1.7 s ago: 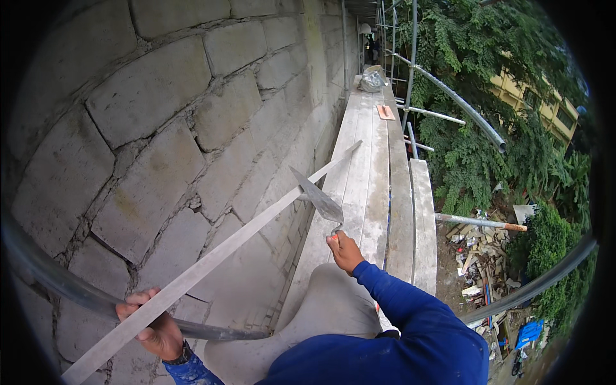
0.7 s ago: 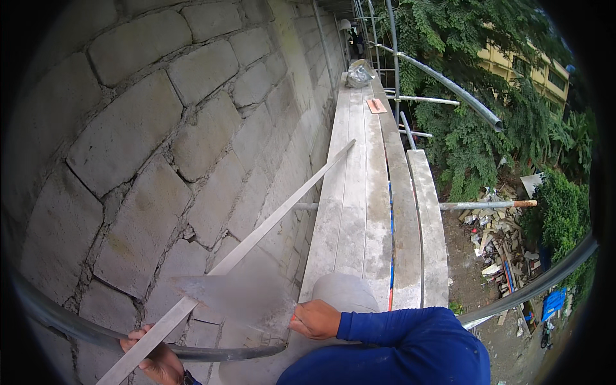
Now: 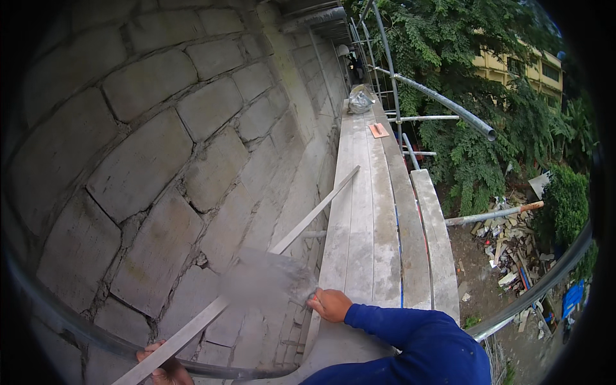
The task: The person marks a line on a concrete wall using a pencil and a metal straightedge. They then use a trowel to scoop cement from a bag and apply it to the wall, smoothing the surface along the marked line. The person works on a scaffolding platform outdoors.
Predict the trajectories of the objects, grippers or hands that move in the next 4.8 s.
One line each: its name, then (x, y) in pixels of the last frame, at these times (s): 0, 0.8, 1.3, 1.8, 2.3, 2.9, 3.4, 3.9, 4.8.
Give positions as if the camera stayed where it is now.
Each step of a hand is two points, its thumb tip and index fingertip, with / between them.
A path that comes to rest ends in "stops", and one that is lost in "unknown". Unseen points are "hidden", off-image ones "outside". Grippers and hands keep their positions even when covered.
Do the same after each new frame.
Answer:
long metal straightedge: (274, 252) (251, 271) (250, 271) (241, 269) (235, 271) (243, 264) (239, 269) (233, 274) (229, 281)
pointed steel trowel with wooden handle: (284, 277) (298, 253) (264, 300) (271, 274) (340, 219) (337, 219) (308, 225) (284, 262) (335, 216)
left hand: (154, 372)/(150, 347) (138, 372)/(135, 349) (138, 376)/(133, 352) (147, 354)/(143, 332) (144, 347)/(146, 328) (145, 338)/(147, 329) (147, 340)/(139, 327) (148, 342)/(136, 328) (150, 340)/(141, 329)
right hand: (312, 301)/(320, 297) (320, 283)/(327, 281) (303, 308)/(312, 302) (299, 304)/(307, 299) (342, 243)/(347, 252) (330, 243)/(335, 254) (307, 261)/(312, 265) (299, 291)/(306, 292) (335, 243)/(342, 251)

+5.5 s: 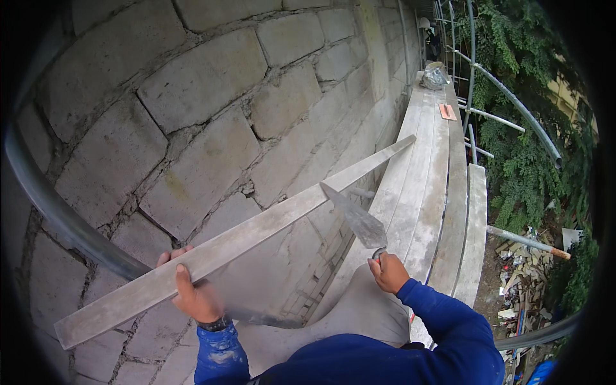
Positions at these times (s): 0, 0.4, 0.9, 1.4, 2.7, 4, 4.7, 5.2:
long metal straightedge: (258, 228) (260, 230) (262, 234) (266, 236) (259, 243) (253, 242) (250, 249) (252, 251)
pointed steel trowel with wooden handle: (362, 223) (328, 260) (296, 224) (292, 226) (274, 242) (368, 230) (351, 253) (347, 259)
left hand: (178, 267)/(167, 252) (176, 271)/(165, 256) (180, 273)/(169, 260) (182, 278)/(170, 263) (188, 278)/(178, 266) (193, 274)/(182, 263) (195, 278)/(184, 268) (197, 282)/(186, 270)
right hand: (365, 271)/(376, 272) (354, 288)/(368, 289) (325, 261)/(330, 254) (316, 260)/(321, 255) (309, 261)/(318, 260) (385, 265)/(391, 260) (378, 282)/(385, 272) (376, 287)/(381, 285)

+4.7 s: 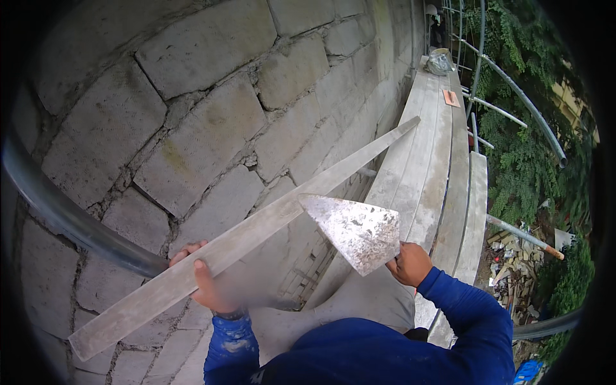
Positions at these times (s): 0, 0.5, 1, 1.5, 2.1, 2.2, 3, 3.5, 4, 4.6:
long metal straightedge: (258, 227) (259, 230) (258, 230) (261, 231) (267, 219) (274, 205) (295, 127) (361, 158) (346, 154) (268, 230)
pointed steel trowel with wooden handle: (359, 232) (355, 239) (353, 249) (351, 253) (358, 254) (369, 257) (410, 110) (438, 110) (442, 129) (378, 201)
left hand: (197, 261)/(184, 250) (198, 266)/(186, 252) (202, 265)/(189, 253) (201, 267)/(190, 256) (205, 260)/(190, 250) (204, 257)/(188, 239) (88, 142)/(170, 119) unknown
right hand: (387, 264)/(393, 254) (384, 268)/(389, 267) (378, 284)/(388, 291) (377, 288)/(388, 296) (376, 292)/(382, 305) (380, 296)/(387, 314) (374, 111)/(349, 131) (395, 126)/(393, 138) (396, 149)/(395, 158) (383, 267)/(391, 284)

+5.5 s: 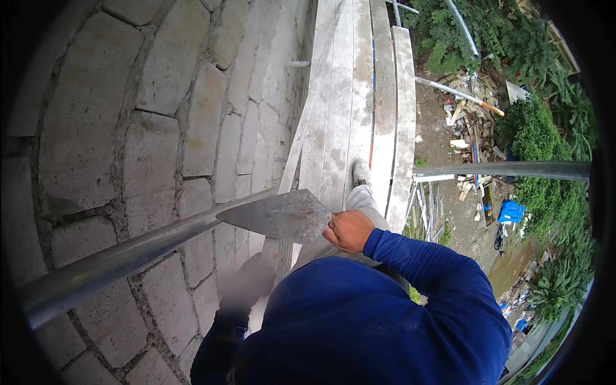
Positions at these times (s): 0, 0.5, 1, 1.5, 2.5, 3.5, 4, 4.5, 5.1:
long metal straightedge: (295, 154) (303, 137) (306, 138) (305, 128) (285, 155) (281, 156) (285, 136) (313, 142) (330, 110)
pointed steel trowel with wooden handle: (287, 217) (307, 163) (351, 100) (332, 153) (370, 106) (283, 243) (286, 198) (345, 186) (353, 192)
left hand: (259, 255)/(274, 257) (262, 257)/(278, 259) (268, 259)/(283, 257) (262, 258)/(277, 252) (246, 256)/(269, 247) (247, 255)/(264, 249) (252, 257)/(266, 256) (286, 249)/(304, 256) (312, 214)/(329, 219)
right hand: (325, 218)/(339, 217) (336, 186)/(348, 187) (361, 130)/(372, 138) (358, 186)/(375, 188) (389, 139)/(400, 143) (339, 249)/(330, 231) (334, 233)/(326, 212) (374, 236)/(384, 231) (380, 250)/(382, 248)

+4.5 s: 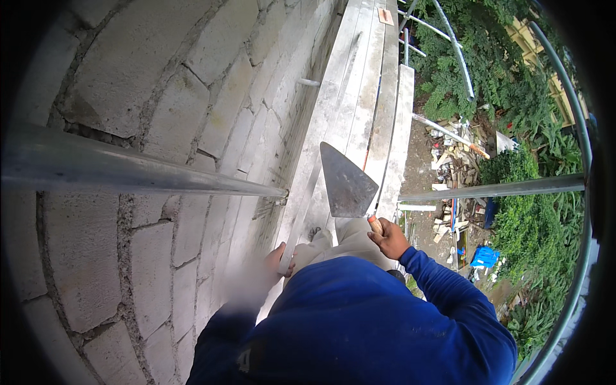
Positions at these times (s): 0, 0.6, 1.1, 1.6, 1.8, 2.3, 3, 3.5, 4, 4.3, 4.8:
long metal straightedge: (323, 144) (347, 117) (358, 154) (359, 163) (360, 163) (364, 158) (360, 165) (359, 167) (368, 159) (366, 160) (364, 167)
pointed steel trowel with wooden handle: (347, 187) (359, 187) (362, 221) (383, 214) (388, 210) (368, 219) (388, 206) (381, 208) (367, 218) (365, 220) (382, 211)
left hand: (281, 241)/(297, 251) (314, 208)/(328, 216) (325, 223)/(338, 229) (326, 227)/(339, 235) (327, 229)/(336, 237) (326, 232)/(336, 242) (325, 235)/(337, 241) stops
right hand: (369, 234)/(377, 232) (378, 241)/(378, 242) (377, 267)/(376, 270) (383, 266)/(380, 271) (385, 264)/(382, 267) (382, 266)/(380, 269) (380, 265)/(379, 266) (384, 261)/(383, 263) (380, 266)/(382, 263) stops

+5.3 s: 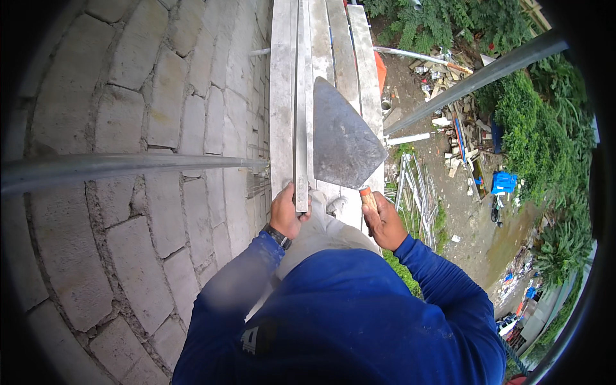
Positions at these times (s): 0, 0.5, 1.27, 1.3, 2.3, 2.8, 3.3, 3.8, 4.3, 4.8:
long metal straightedge: (301, 101) (303, 94) (303, 105) (303, 106) (310, 107) (318, 94) (321, 94) (324, 94) (313, 91) (297, 82)
pointed steel trowel with wooden handle: (345, 142) (334, 165) (388, 162) (384, 163) (325, 196) (320, 191) (320, 180) (337, 178) (397, 253) (397, 257)
left hand: (289, 184)/(305, 188) (295, 184)/(310, 185) (294, 178)/(313, 175) (293, 178)/(312, 176) (299, 169)/(320, 167) (305, 162)/(326, 163) (307, 156)/(328, 156) (308, 154)/(328, 155) (290, 159)/(309, 162) (267, 162)/(284, 166)
right hand: (360, 212)/(364, 209) (367, 220)/(369, 217) (378, 208)/(382, 208) (378, 210)/(381, 211) (349, 238)/(360, 225) (350, 236)/(362, 222) (353, 232)/(365, 220) (366, 231)/(377, 222) (391, 293)/(394, 293) (377, 301)/(378, 301)

